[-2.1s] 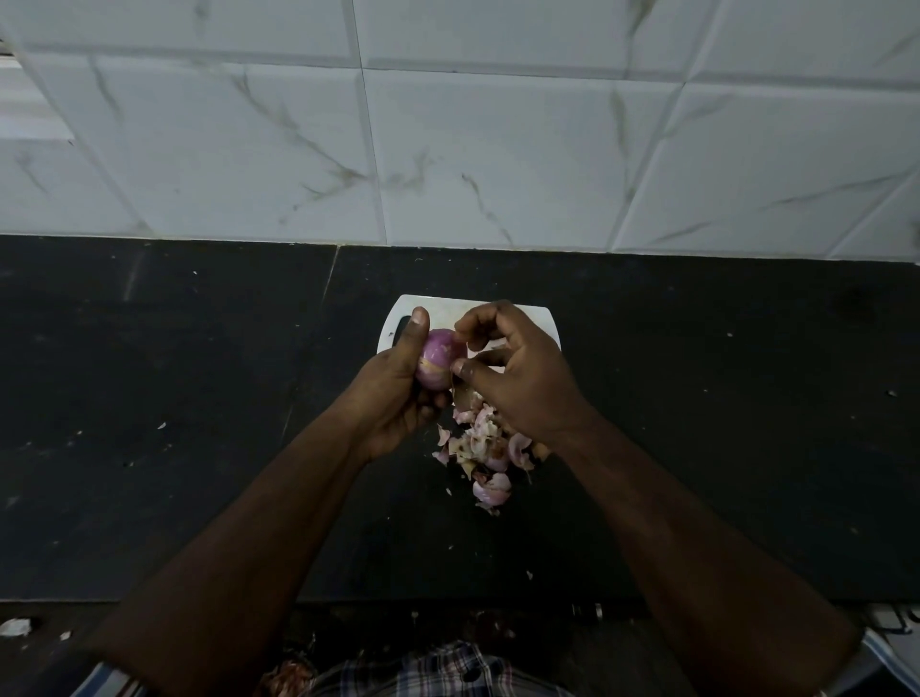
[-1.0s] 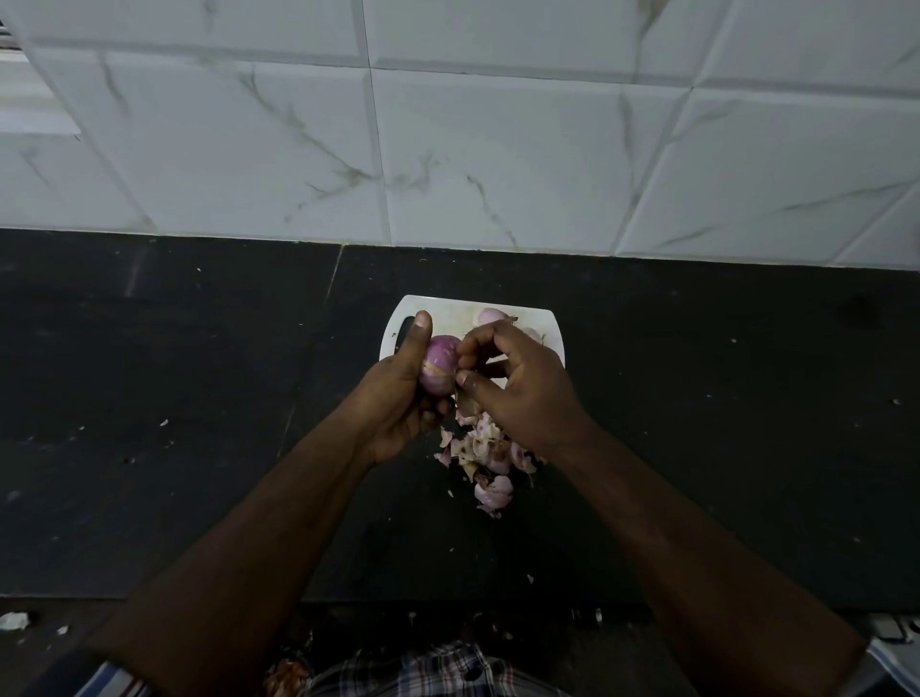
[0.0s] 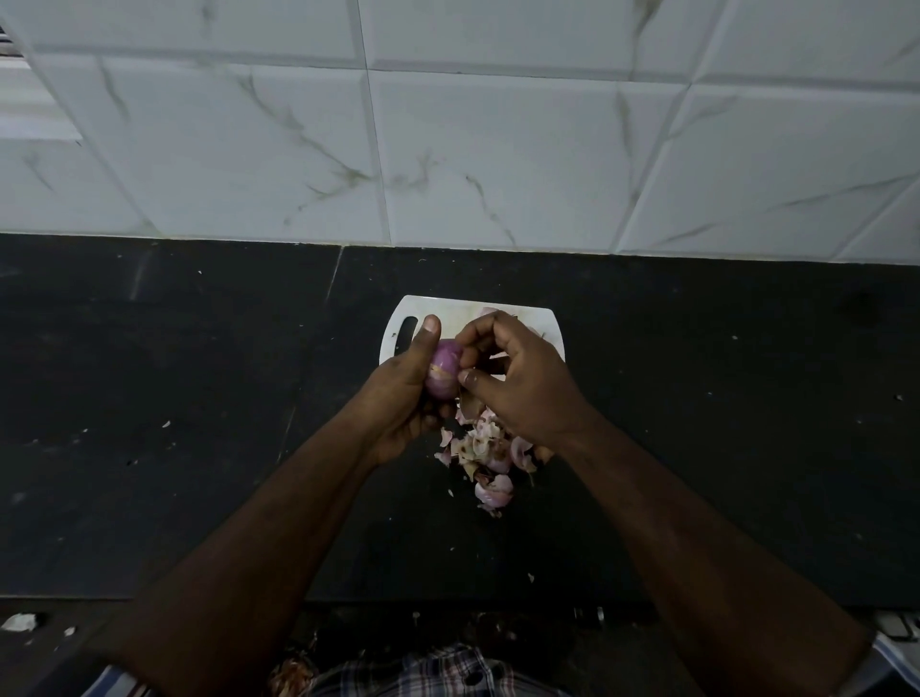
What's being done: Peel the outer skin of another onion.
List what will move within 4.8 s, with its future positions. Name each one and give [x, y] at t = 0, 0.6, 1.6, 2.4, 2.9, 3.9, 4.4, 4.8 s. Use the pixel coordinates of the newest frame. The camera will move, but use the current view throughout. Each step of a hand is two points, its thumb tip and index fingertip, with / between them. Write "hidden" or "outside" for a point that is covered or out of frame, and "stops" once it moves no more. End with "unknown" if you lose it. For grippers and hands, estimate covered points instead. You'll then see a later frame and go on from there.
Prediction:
purple onion: [446, 369] [440, 364] [453, 384] [457, 396] [450, 389] [448, 396] stops
left hand: [435, 315]/[472, 371] [431, 310]/[465, 356] [457, 342]/[470, 372] [461, 349]/[469, 391] [443, 354]/[458, 391] [454, 349]/[465, 380] stops
right hand: [467, 373]/[461, 342] [458, 377]/[459, 353] [449, 395]/[468, 361] [444, 405]/[471, 375] [445, 402]/[469, 368] [455, 390]/[459, 371] [473, 384]/[469, 384] [467, 384]/[461, 371]

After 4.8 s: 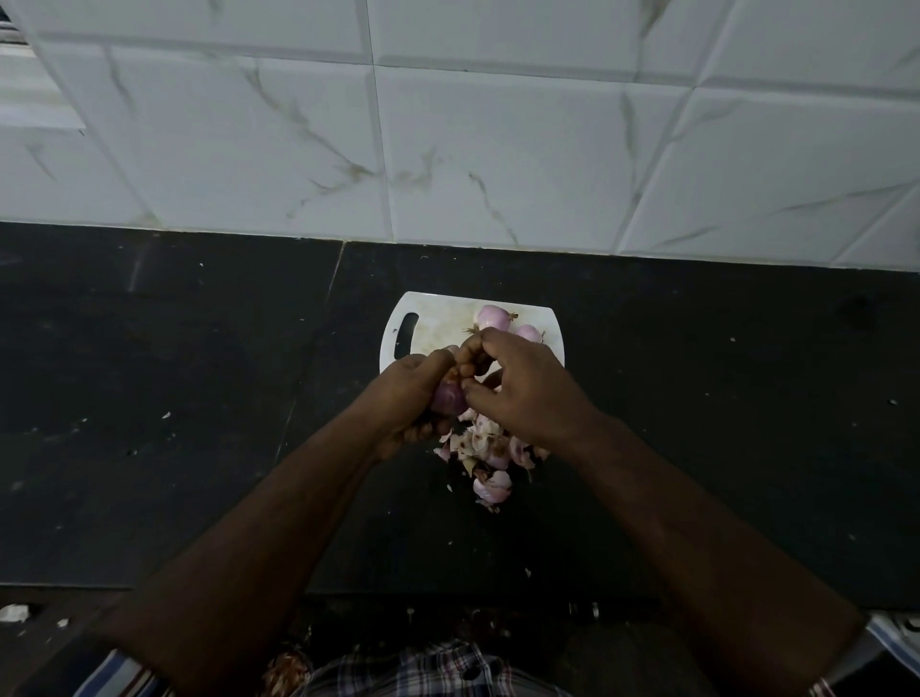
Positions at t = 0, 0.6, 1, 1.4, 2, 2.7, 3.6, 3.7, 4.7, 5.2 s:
purple onion: [450, 392] [444, 385] [445, 390] [444, 389] [448, 377] [450, 377] [454, 366] [451, 362] [437, 372] [450, 376]
left hand: [453, 348]/[462, 381] [445, 344]/[456, 381] [445, 343]/[457, 377] [439, 343]/[449, 379] [452, 353]/[448, 359] [445, 360]/[459, 359] [450, 360]/[461, 350] [446, 355]/[455, 344] [434, 358]/[443, 356] [454, 373]/[456, 347]
right hand: [469, 379]/[463, 366] [476, 374]/[473, 387] [463, 376]/[453, 346] [475, 371]/[463, 373] [472, 364]/[475, 349] [474, 367]/[479, 349] [481, 372]/[464, 345] [478, 365]/[470, 338] [506, 396]/[496, 388] [470, 380]/[462, 353]

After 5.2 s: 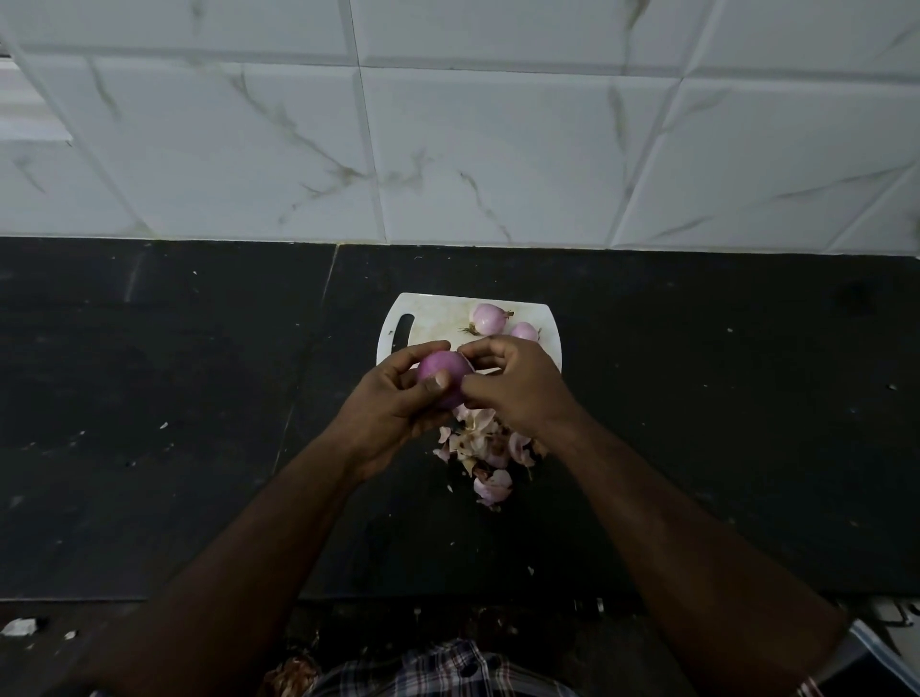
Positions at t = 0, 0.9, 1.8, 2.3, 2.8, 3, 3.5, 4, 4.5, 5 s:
purple onion: [446, 377] [439, 396] [429, 392] [462, 399] [458, 390] [461, 390] [455, 390] [453, 370] [455, 386] [456, 401]
left hand: [449, 374]/[451, 347] [448, 412]/[456, 372] [437, 417]/[441, 366] [470, 441]/[474, 381] [481, 426]/[479, 369] [475, 420]/[484, 374] [475, 423]/[480, 350] [458, 406]/[456, 328] [420, 331]/[474, 357] [411, 304]/[468, 356]
right hand: [466, 381]/[457, 353] [492, 371]/[483, 356] [473, 393]/[475, 377] [457, 296]/[444, 317] [457, 277]/[444, 297] [491, 274]/[467, 302] [466, 277]/[449, 303] [464, 285]/[448, 293] [447, 278]/[451, 284] [479, 284]/[471, 295]

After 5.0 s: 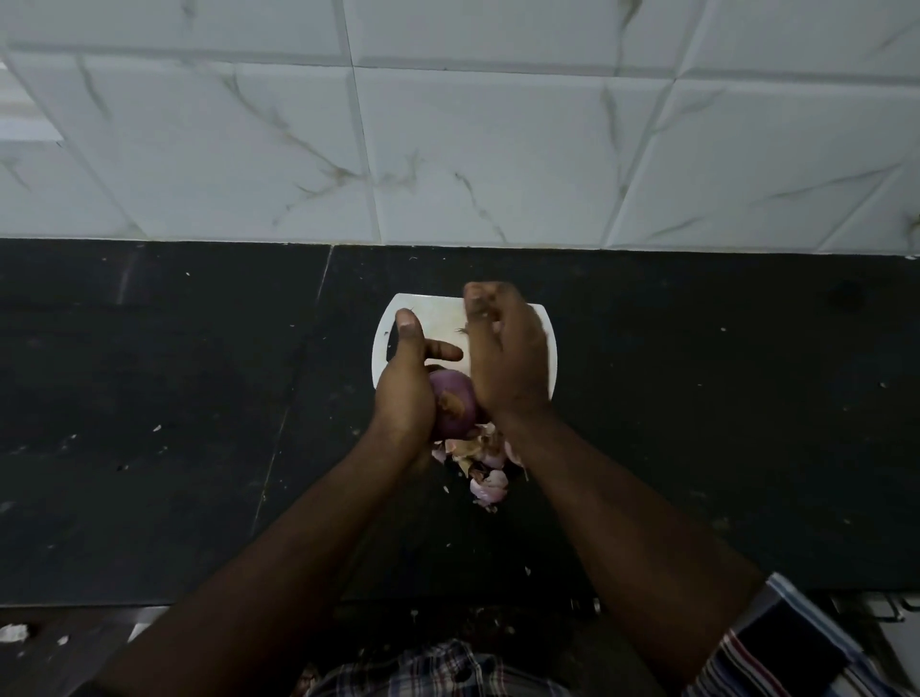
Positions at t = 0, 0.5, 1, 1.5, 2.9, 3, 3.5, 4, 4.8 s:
purple onion: [451, 402] [457, 407] [433, 390] [450, 373] [465, 388] [468, 382] [460, 395] [456, 365] [440, 394]
left hand: [406, 305]/[463, 356] [458, 315]/[481, 323] [390, 309]/[441, 312] [450, 335]/[468, 323] [441, 319]/[492, 373] [436, 316]/[486, 369] [421, 311]/[467, 368] [439, 327]/[460, 314] [431, 347]/[441, 309]
right hand: [473, 285]/[466, 295] [455, 283]/[450, 294] [515, 252]/[514, 274] [479, 248]/[478, 261] [476, 254]/[478, 272] [501, 241]/[498, 268] [451, 245]/[451, 259] [469, 232]/[466, 252] [457, 273]/[457, 293]

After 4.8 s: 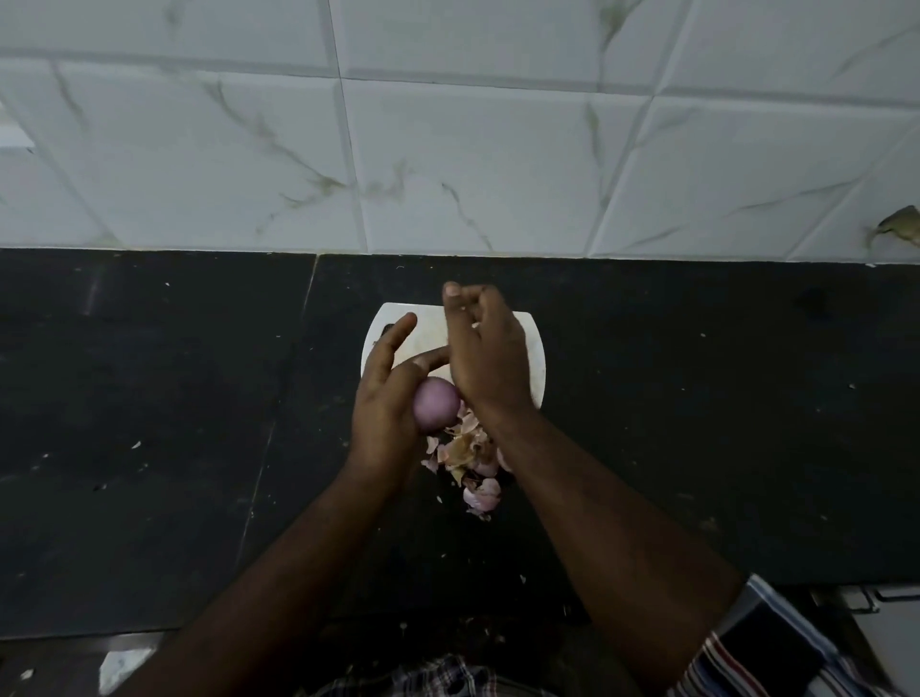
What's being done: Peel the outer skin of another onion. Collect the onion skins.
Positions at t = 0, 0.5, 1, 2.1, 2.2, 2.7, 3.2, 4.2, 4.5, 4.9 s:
purple onion: [436, 404] [403, 424] [423, 401] [428, 355] stops
left hand: [426, 357]/[437, 320] [379, 342]/[412, 339] [397, 318]/[380, 282] [426, 364]/[413, 322] [415, 364]/[407, 329] [439, 419]/[429, 386] [460, 492]/[466, 397] [459, 466]/[455, 426] [458, 458]/[454, 449] [467, 449]/[466, 433]
right hand: [450, 284]/[450, 303] [478, 332]/[488, 344] [465, 337]/[468, 347] [475, 372]/[482, 358] [465, 386]/[463, 376] [469, 400]/[463, 384] [474, 498]/[481, 404] [467, 496]/[467, 402] [459, 485]/[461, 409] [463, 403]/[456, 408]

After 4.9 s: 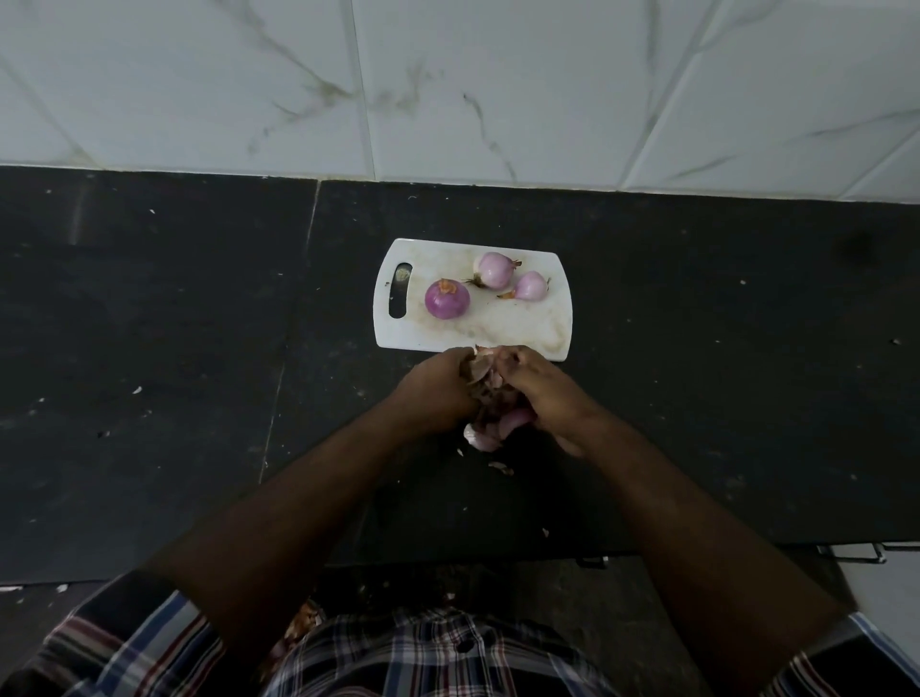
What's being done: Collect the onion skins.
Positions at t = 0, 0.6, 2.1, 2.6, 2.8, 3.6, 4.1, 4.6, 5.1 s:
pile of onion skins: [493, 391] [482, 358] [430, 376] [395, 386] [373, 394] [381, 424] [363, 445] [376, 443] [381, 440]
small pink onion skin scraps: [482, 437] [482, 437] [482, 437] [482, 437] [479, 434] [472, 423] [470, 434] [468, 446] [465, 460]
left hand: [495, 405]/[491, 386] [423, 320]/[454, 340] [432, 351]/[453, 344] [378, 357]/[413, 346] [349, 371]/[389, 356] [345, 401]/[396, 390] [323, 421]/[375, 416] [329, 421]/[387, 419] [329, 416]/[385, 407]
right hand: [490, 355]/[481, 359] [464, 350]/[467, 328] [415, 383]/[420, 333] [494, 370]/[489, 346] [456, 414]/[458, 376] [487, 437]/[495, 393] [454, 481]/[447, 458] [460, 469]/[457, 459] [457, 445]/[455, 433]

